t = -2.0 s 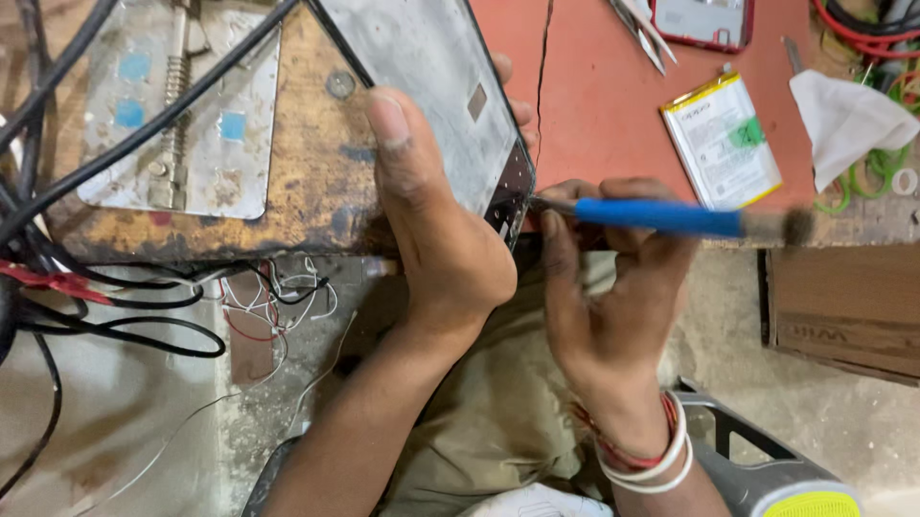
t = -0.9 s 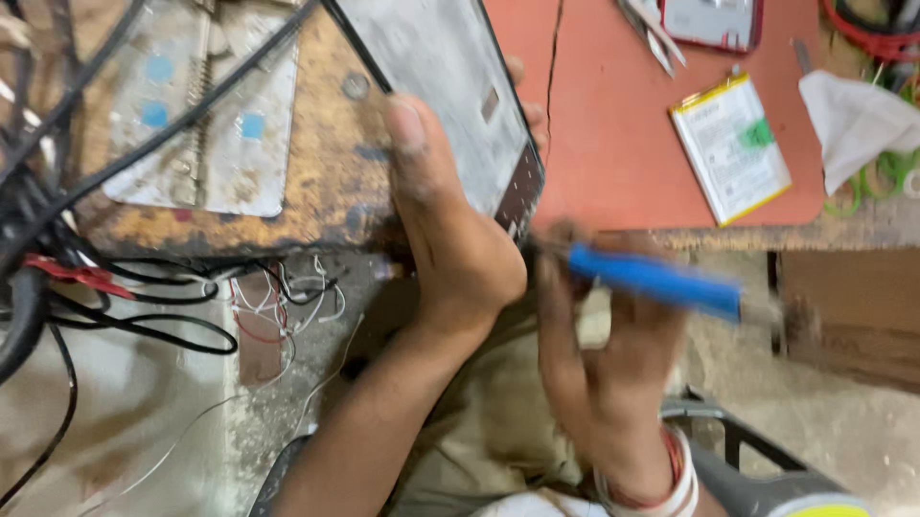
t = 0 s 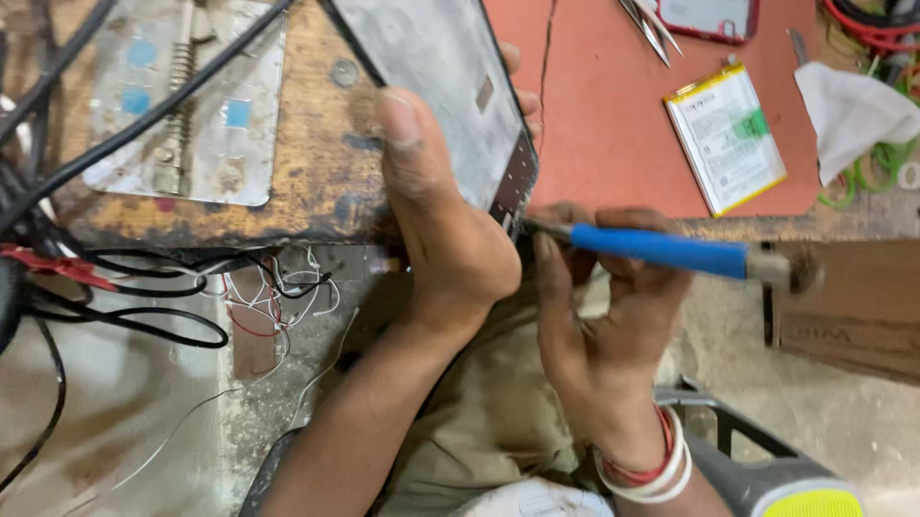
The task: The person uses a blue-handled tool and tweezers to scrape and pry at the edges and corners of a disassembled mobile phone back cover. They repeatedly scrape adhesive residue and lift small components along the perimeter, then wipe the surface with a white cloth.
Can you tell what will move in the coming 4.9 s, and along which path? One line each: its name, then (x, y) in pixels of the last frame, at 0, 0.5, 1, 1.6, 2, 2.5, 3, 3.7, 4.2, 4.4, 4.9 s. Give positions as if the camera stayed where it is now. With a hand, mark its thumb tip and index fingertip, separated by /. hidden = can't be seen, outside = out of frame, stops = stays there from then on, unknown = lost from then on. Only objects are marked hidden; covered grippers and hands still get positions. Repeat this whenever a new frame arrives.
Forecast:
grey and black phone frame: (438, 79) (478, 92) (482, 261) (457, 266) (473, 285) (467, 278) (446, 236) (435, 231) (432, 243) (498, 255) (540, 261)
blue-handled scraper tool: (661, 250) (708, 203) (759, 170) (671, 187) (657, 226) (700, 169) (684, 171) (651, 207) (746, 170) (729, 189) (845, 185)
left hand: (377, 125)/(492, 91) (504, 216)/(421, 25) (547, 289)/(497, 187) (537, 300)/(459, 212) (545, 300)/(464, 258) (543, 300)/(459, 249) (526, 273)/(429, 168) (523, 264)/(413, 164) (537, 276)/(409, 181) (587, 305)/(479, 248) (411, 149)/(543, 129)
right hand: (531, 270)/(600, 244) (578, 228)/(656, 195) (633, 203)/(713, 151) (605, 208)/(642, 173) (578, 237)/(624, 196) (603, 216)/(659, 175) (604, 190)/(645, 163) (580, 192)/(589, 176) (604, 201)/(665, 167) (625, 221)/(681, 164) (668, 194)/(754, 164)

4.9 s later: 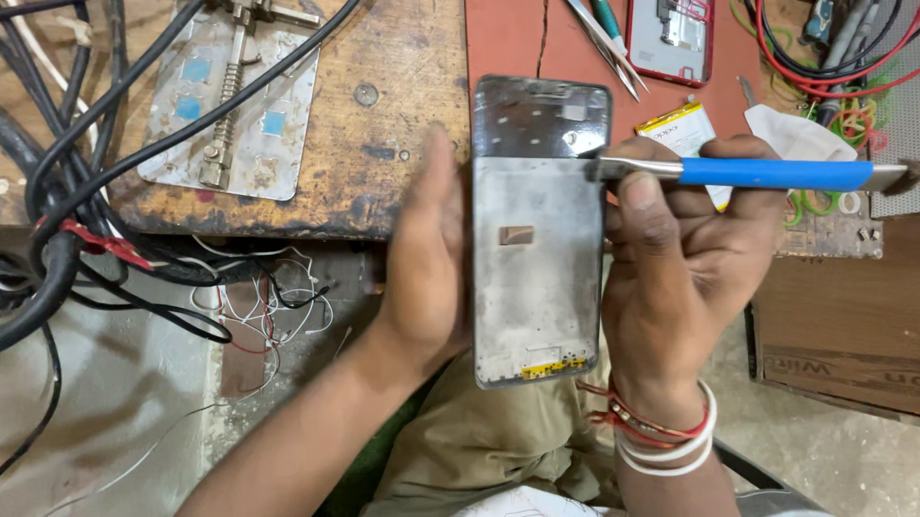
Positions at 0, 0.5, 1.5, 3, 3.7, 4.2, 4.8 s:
grey and black phone frame: (538, 237) (503, 169) (511, 158) (465, 121) (461, 142) (432, 158) (458, 214)
blue-handled scraper tool: (769, 174) (698, 129) (641, 265) (668, 201) (639, 280) (778, 311) outside
left hand: (438, 136)/(539, 133) (444, 7)/outside (462, 14)/(525, 4) (355, 103)/(477, 76) (347, 146)/(446, 60) (267, 180)/(358, 62) (253, 227)/(341, 90)
right hand: (639, 184)/(704, 162) (593, 149)/(655, 114) (569, 251)/(605, 223) (582, 215)/(623, 194) (534, 291)/(590, 261) (660, 321)/(724, 290) outside

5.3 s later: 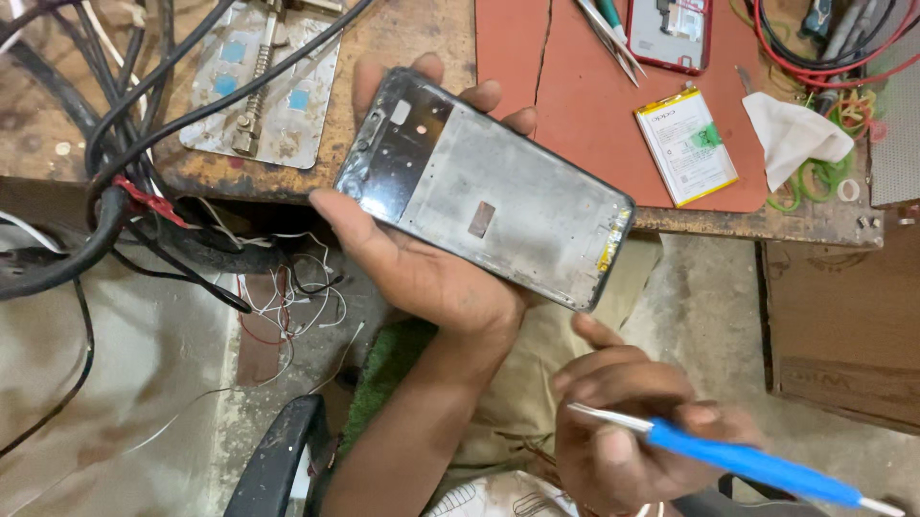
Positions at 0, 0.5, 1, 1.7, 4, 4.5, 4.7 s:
grey and black phone frame: (486, 191) (550, 283) (528, 253) (527, 232) (495, 230) (505, 232) (506, 233)
blue-handled scraper tool: (747, 462) (838, 260) (798, 157) (643, 111) (568, 52) stops
left hand: (310, 201)/(385, 85) (335, 314)/(416, 189) (480, 230)/(549, 228) (503, 210)/(537, 208) (443, 220)/(494, 183) (455, 218)/(505, 183) (457, 221)/(504, 185)
right hand: (610, 429)/(703, 395) (726, 292)/(751, 256) (677, 161)/(730, 143) (577, 161)/(605, 125) unknown

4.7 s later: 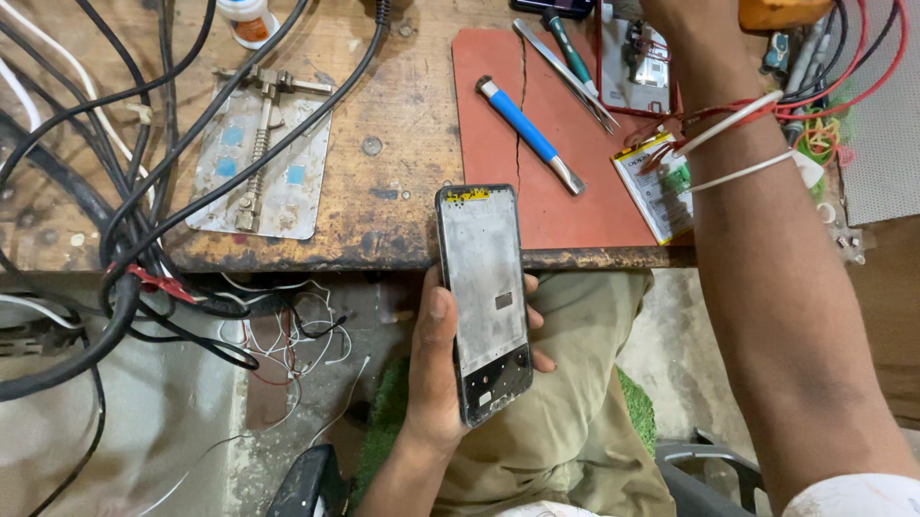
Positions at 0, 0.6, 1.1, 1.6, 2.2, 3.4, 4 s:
grey and black phone frame: (484, 302) (493, 298) (494, 295) (524, 291) (513, 292) (511, 279) (513, 279)
blue-handled scraper tool: (528, 134) (524, 134) (535, 142) (691, 114) (707, 195) (633, 306) (631, 252)
left hand: (435, 300)/(482, 252) (445, 294)/(499, 256) (439, 284)/(508, 253) (473, 270)/(535, 255) (469, 277)/(520, 258) (473, 265)/(513, 253) (483, 262)/(523, 253)

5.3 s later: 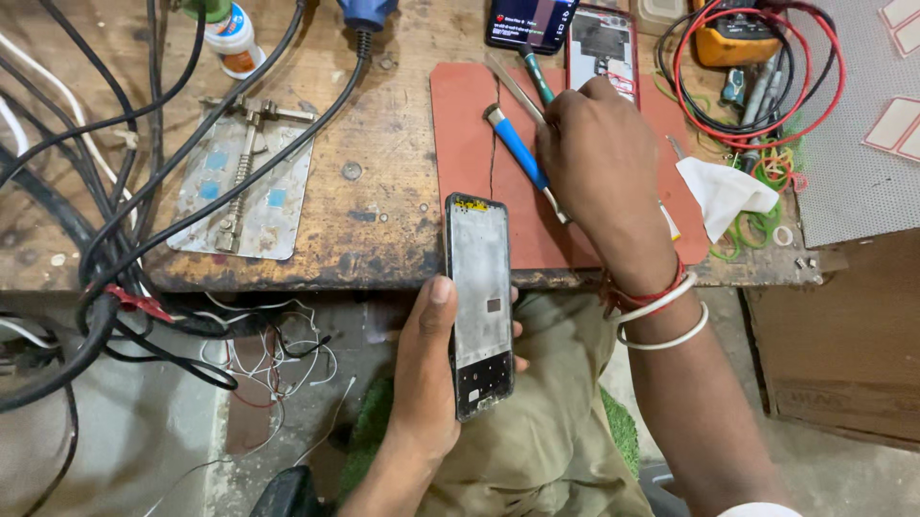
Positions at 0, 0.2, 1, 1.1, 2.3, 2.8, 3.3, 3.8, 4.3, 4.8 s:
grey and black phone frame: (480, 302) (483, 308) (494, 320) (490, 317) (496, 310) (495, 310) (474, 346) (449, 287) (435, 223) (468, 179)
metal tweezers: (520, 95) (512, 113) (574, 256) (562, 256) (563, 153) (556, 194) (600, 213) (647, 248) (632, 311) (643, 251)
left hand: (435, 286)/(489, 275) (436, 285)/(495, 278) (442, 296)/(516, 292) (440, 293)/(512, 287) (453, 293)/(512, 299) (448, 291)/(522, 295) (417, 301)/(480, 293) (390, 286)/(427, 232) (306, 245)/(441, 144) (380, 99)/(489, 124)
right hand: (545, 127)/(554, 125) (543, 135)/(557, 132) (535, 252)/(541, 234) (526, 252)/(531, 235) (492, 193)/(518, 172) (495, 211)/(513, 185) (530, 223)/(543, 203) (558, 230)/(591, 220) (569, 292)/(580, 280) (572, 262)/(596, 244)

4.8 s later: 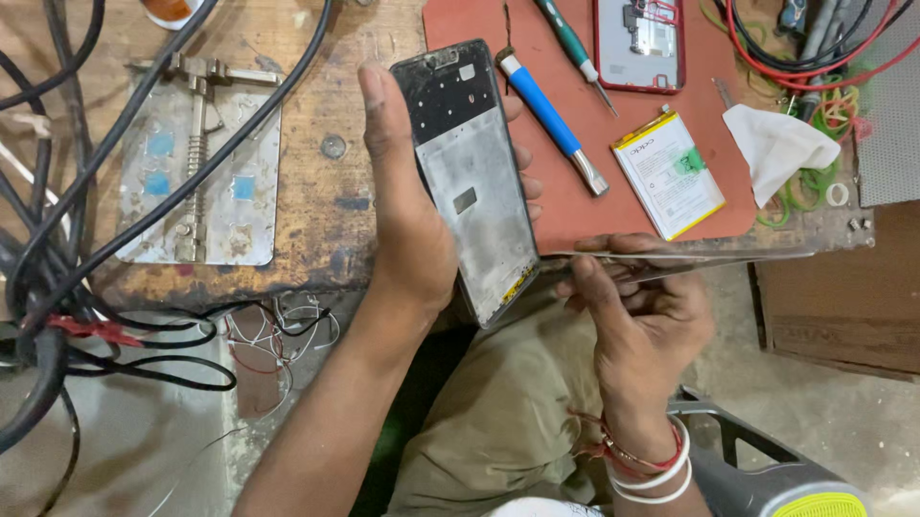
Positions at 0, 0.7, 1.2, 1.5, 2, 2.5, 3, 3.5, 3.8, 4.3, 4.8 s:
grey and black phone frame: (471, 184) (495, 158) (500, 170) (512, 181) (503, 191) (498, 186) (506, 193) (510, 276) (538, 353) stops
metal tweezers: (678, 257) (675, 246) (674, 279) (684, 243) (665, 270) (663, 271) (652, 112) (678, 302) (689, 289) (700, 254) (688, 264)
left hand: (346, 81)/(498, 99) (413, 28)/(525, 120) (430, 46)/(527, 119) (441, 56)/(535, 126) (424, 80)/(523, 130) (421, 72)/(517, 129) (433, 70)/(537, 157) (460, 179)/(543, 210) (505, 281)/(525, 286) (498, 275)/(528, 282) (497, 271)/(526, 281)
right hand: (591, 264)/(620, 243) (569, 247)/(613, 231) (571, 287)/(611, 271) (571, 256)/(612, 242) (567, 279)/(607, 263) (551, 264)/(600, 250) (548, 119)/(596, 107) (567, 294)/(608, 278) (586, 288)/(625, 277) (584, 244)/(618, 241) (582, 244)/(617, 239)

